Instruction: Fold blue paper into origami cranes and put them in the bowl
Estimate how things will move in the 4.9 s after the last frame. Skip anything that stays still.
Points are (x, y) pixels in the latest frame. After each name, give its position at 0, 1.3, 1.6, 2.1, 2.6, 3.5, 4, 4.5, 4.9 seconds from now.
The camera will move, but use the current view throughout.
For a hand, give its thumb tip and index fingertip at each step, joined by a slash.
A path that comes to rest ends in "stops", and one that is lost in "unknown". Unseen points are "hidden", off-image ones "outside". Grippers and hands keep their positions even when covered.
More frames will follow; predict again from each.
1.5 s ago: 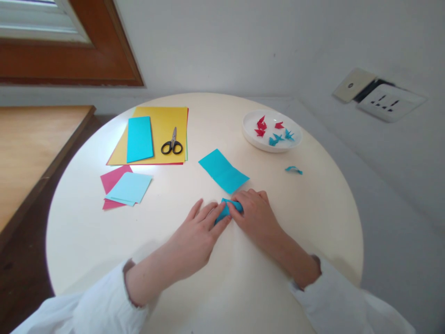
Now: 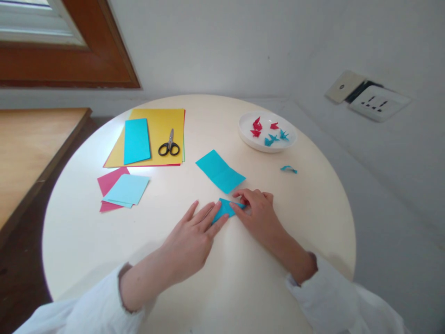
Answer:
left hand: (206, 235)/(227, 217) (207, 233)/(228, 216) (206, 233)/(228, 216) (203, 239)/(214, 224) (216, 244)/(227, 222) (222, 233)/(232, 222) (217, 224)/(226, 208) (216, 224)/(220, 223) (213, 222)/(215, 220)
right hand: (233, 201)/(233, 199) (249, 213)/(233, 206) (237, 225)/(222, 216) (233, 228)/(221, 221) (235, 225)/(225, 218) (239, 214)/(235, 206) (241, 218)/(237, 221) (238, 223)/(232, 222) (247, 220)/(224, 213)

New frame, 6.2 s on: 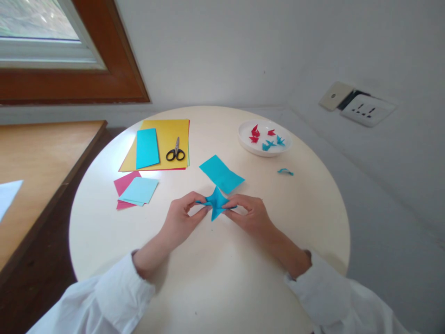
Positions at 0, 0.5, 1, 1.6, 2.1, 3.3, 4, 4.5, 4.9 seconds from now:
left hand: (209, 207)/(206, 206) (212, 207)/(207, 203) (213, 205)/(210, 206) (209, 207)/(213, 210) (214, 210)/(213, 210) (215, 208)/(209, 219) (216, 209)/(208, 220) (218, 208)/(211, 216) (216, 206)/(210, 215)
right hand: (221, 208)/(221, 210) (218, 210)/(219, 211) (216, 209)/(224, 196) (215, 208)/(217, 210) (217, 208)/(216, 209) (218, 203)/(221, 203) (218, 202)/(222, 203) (217, 203)/(223, 201) (215, 205)/(220, 199)

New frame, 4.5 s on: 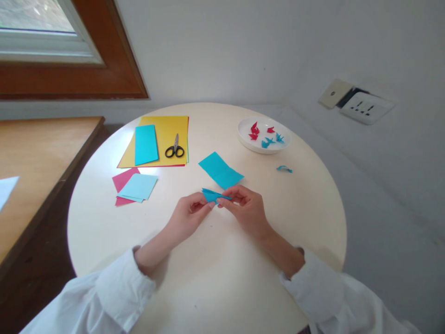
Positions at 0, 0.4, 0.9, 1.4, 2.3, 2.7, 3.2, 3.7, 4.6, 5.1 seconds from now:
right hand: (217, 199)/(223, 198) (215, 201)/(220, 195) (215, 200)/(216, 202) (217, 200)/(217, 204) (217, 199)/(219, 204) (218, 198)/(219, 202) (218, 198)/(218, 204) (218, 199)/(218, 207) (217, 202)/(217, 208) (219, 199)/(221, 204)

